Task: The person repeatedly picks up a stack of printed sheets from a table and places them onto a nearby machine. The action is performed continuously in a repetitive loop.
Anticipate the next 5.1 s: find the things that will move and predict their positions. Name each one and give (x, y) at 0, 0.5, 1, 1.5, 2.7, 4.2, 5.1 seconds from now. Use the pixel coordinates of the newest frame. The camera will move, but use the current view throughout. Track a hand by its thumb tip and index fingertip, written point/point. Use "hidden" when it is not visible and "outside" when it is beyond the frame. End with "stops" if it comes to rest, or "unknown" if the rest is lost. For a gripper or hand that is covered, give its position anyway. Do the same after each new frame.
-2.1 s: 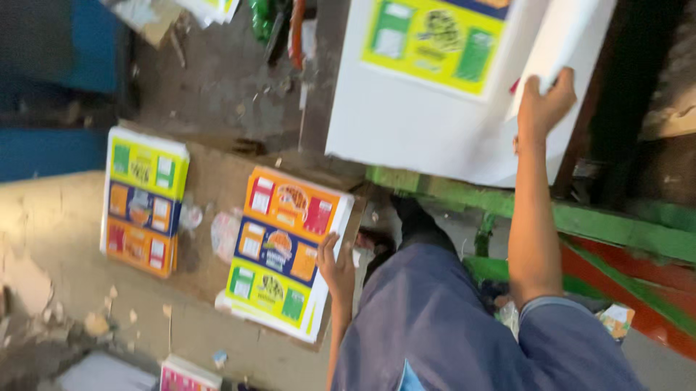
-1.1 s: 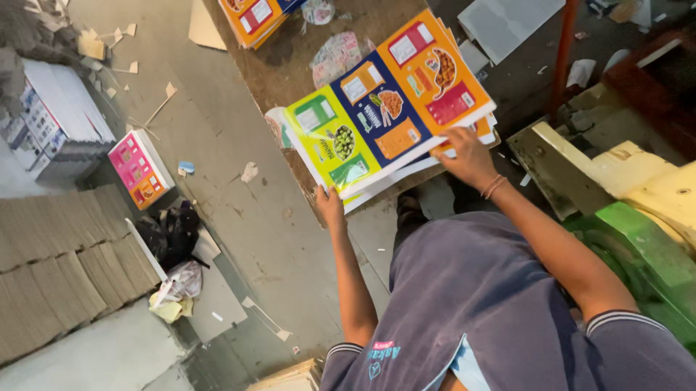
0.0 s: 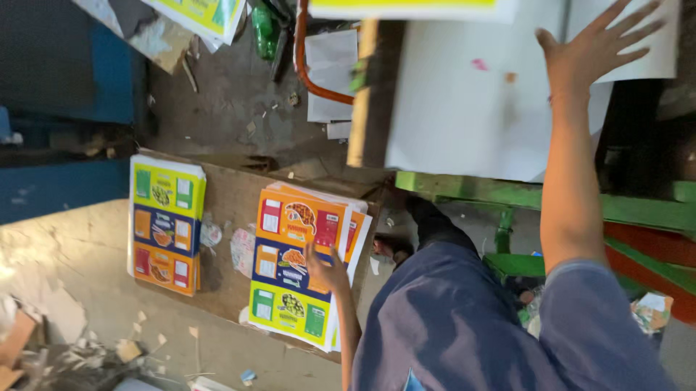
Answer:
printed sheet: (620, 38) (385, 137) (300, 258) (296, 263) (297, 266) hidden hidden
printed sheet: (413, 9) (413, 9) hidden hidden (561, 72) (300, 263) (292, 291)
printed sheet: hidden hidden hidden hidden (443, 39) hidden (328, 159)
left hand: (332, 247)/(313, 243) (402, 259)/(365, 232) (295, 332)/(296, 324) (303, 322)/(304, 328) (368, 247)/(348, 234) (309, 329)/(296, 346) (338, 241)/(329, 232)
right hand: (539, 34)/outside (406, 232)/(412, 201) (356, 254)/(349, 233) (360, 212)/(336, 187) (532, 117)/(557, 99) (387, 299)/(369, 268) (357, 240)/(360, 214)

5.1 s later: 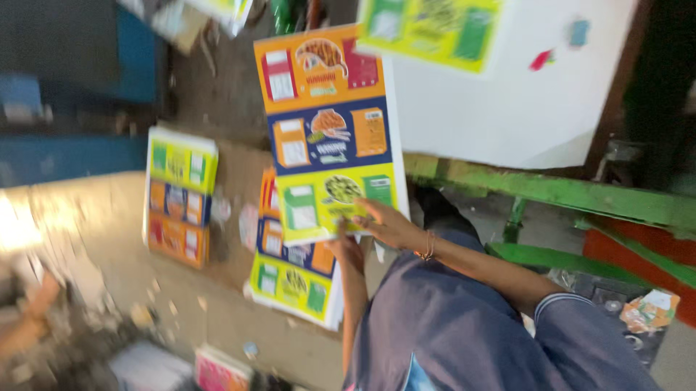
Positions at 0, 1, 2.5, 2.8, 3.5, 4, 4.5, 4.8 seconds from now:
printed sheet: (329, 133) (255, 266) (255, 266) (255, 266) hidden hidden hidden hidden
printed sheet: (430, 27) hidden (338, 168) (314, 242) (301, 247) stops
printed sheet: hidden hidden (452, 45) hidden hidden hidden (657, 11) (603, 44)
left hand: (341, 220)/(333, 212) (270, 246)/(246, 255) (326, 243)/(321, 238) (292, 296)/(282, 295) (331, 325)/(358, 307) (331, 316)/(360, 300) (373, 215)/(383, 209) (379, 229)/(368, 221)
right hand: (358, 218)/(363, 194) (379, 191)/(392, 195) (420, 178)/(431, 171) (355, 170)/(351, 170) (267, 255)/(261, 236) (269, 284)/(267, 258) outside (559, 81)/(599, 51)

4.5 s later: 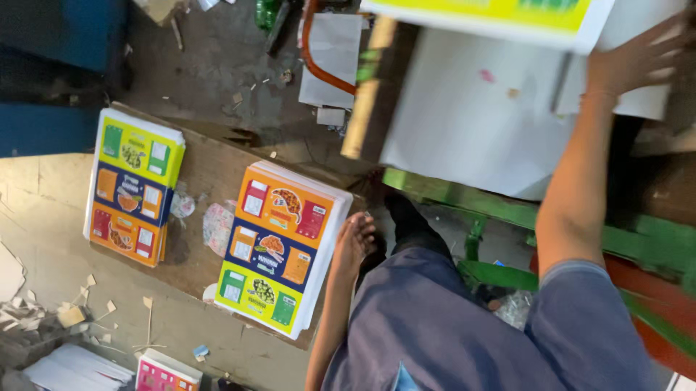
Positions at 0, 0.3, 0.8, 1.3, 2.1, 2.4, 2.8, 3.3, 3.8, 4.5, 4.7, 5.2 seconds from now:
printed sheet: (625, 60) (582, 84) (328, 166) (269, 241) (263, 248) (265, 251) (265, 251) hidden hidden hidden hidden hidden
printed sheet: (489, 16) (489, 16) hidden hidden hidden (606, 101) (500, 116) (265, 225) (259, 258) (270, 254) stops
printed sheet: hidden hidden hidden hidden hidden hidden (353, 45) (353, 45) (353, 45) (353, 45) (353, 45) (497, 121)
left hand: (351, 225)/(361, 220) (359, 241)/(347, 231) (312, 271)/(303, 267) (260, 322)/(273, 310) (261, 319)/(270, 311) (245, 316)/(248, 336) (375, 248)/(350, 221) (263, 304)/(261, 302) (259, 314)/(253, 320) (256, 304)/(244, 312) (285, 271)/(266, 276) (371, 245)/(343, 226)
right hand: (596, 13)/outside (545, 115)/(583, 92) (339, 268)/(333, 233) (353, 214)/(358, 204) (384, 239)/(386, 219) (567, 68)/(635, 49) (472, 151)/(510, 125) (332, 240)/(331, 223) (363, 225)/(367, 214) (314, 230)/(314, 196) (524, 110)/(594, 83) (422, 194)/(449, 176)

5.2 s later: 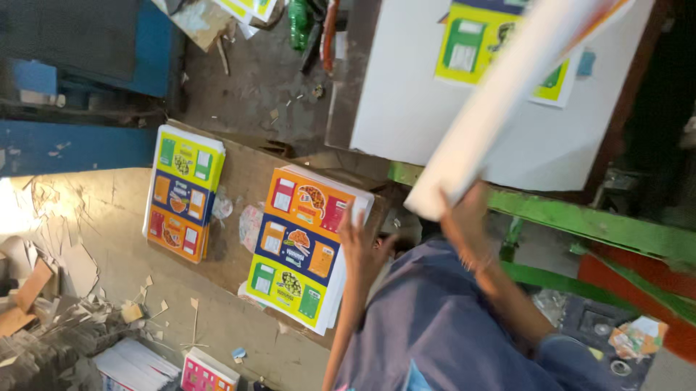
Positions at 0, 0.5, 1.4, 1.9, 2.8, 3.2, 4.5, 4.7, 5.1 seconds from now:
printed sheet: (511, 103) (283, 227) (298, 243) (296, 247) hidden hidden hidden hidden hidden
printed sheet: (484, 49) hidden hidden (575, 66) (294, 250) stops
printed sheet: hidden hidden hidden hidden hidden hidden (588, 59) (542, 93) (309, 181)
left hand: (390, 234)/(361, 214) (292, 306)/(287, 303) (289, 316)/(281, 328) (340, 223)/(331, 217) (284, 307)/(274, 306) (286, 273)/(266, 280) (391, 221)/(390, 212) (391, 225)/(374, 204) (321, 284)/(313, 274)
right hand: (440, 182)/(467, 163) (346, 261)/(343, 241) (381, 263)/(377, 237) (584, 35)/(622, 4) (351, 205)/(353, 198) (379, 228)/(389, 222) (562, 74)/(596, 53) (460, 164)/(504, 150) (344, 277)/(339, 243)

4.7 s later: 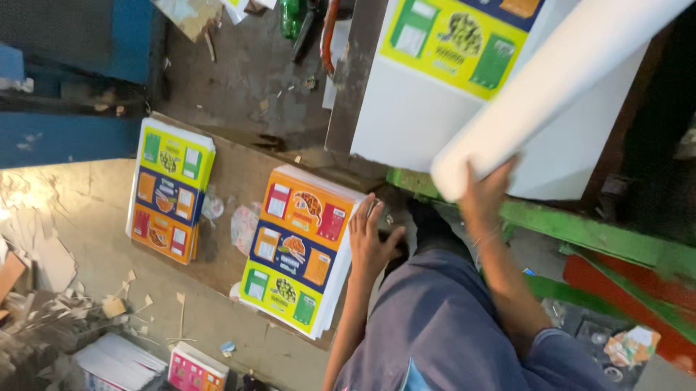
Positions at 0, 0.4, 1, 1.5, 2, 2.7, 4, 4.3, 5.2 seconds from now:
printed sheet: (555, 92) (309, 182) (297, 257) (299, 248) (296, 254) (296, 254) hidden hidden hidden
printed sheet: (462, 38) hidden hidden hidden (687, 99) (312, 153) (300, 238) (295, 247) (291, 251)
printed sheet: hidden hidden hidden hidden outside outside outside outside (279, 147)
left hand: (396, 228)/(379, 206) (320, 287)/(312, 276) (284, 319)/(283, 310) (281, 315)/(281, 320) (315, 250)/(307, 247) (365, 264)/(338, 263) (292, 297)/(282, 303) (300, 289)/(282, 293) (357, 285)/(327, 263)
right hand: (467, 164)/(511, 150) (349, 283)/(342, 248) (347, 304)/(334, 278) (399, 282)/(395, 253) (638, 59)/outside (365, 276)/(366, 236) (355, 287)/(353, 261) (556, 142)/(617, 121) (363, 270)/(358, 249)

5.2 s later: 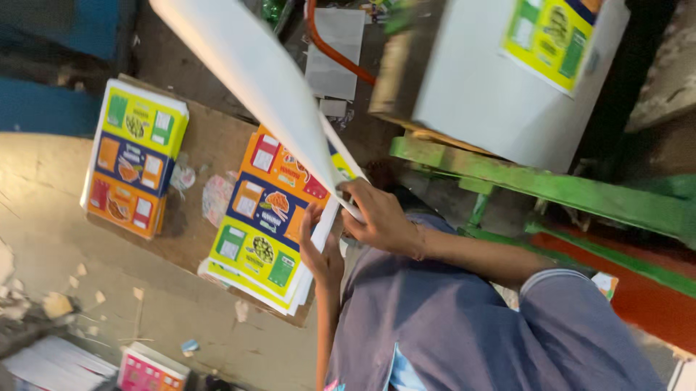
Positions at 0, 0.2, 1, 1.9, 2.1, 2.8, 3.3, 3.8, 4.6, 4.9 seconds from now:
printed sheet: (261, 92) (224, 151) (278, 200) (260, 206) (260, 206) (260, 206) hidden hidden hidden hidden
printed sheet: (555, 38) hidden hidden (533, 48) (511, 62) (326, 172) (271, 214) (272, 220) stops
printed sheet: hidden hidden hidden outside outside outside outside outside (389, 114) (270, 148)
left hand: (338, 231)/(307, 210) (334, 258)/(293, 256) (264, 270)/(265, 264) (331, 195)/(321, 184) (372, 196)/(353, 171) (296, 271)/(287, 261) (253, 279)/(258, 270) (255, 288)/(256, 301) (361, 212)/(343, 193) (335, 249)/(301, 248)
right hand: (344, 211)/(340, 188) (303, 240)/(287, 203) (322, 264)/(312, 241) (518, 62)/(542, 53) (455, 118)/(462, 106) (302, 293)/(278, 276) (318, 286)/(297, 270) (422, 223)/(418, 189) (382, 188)/(385, 171) (316, 239)/(312, 189)

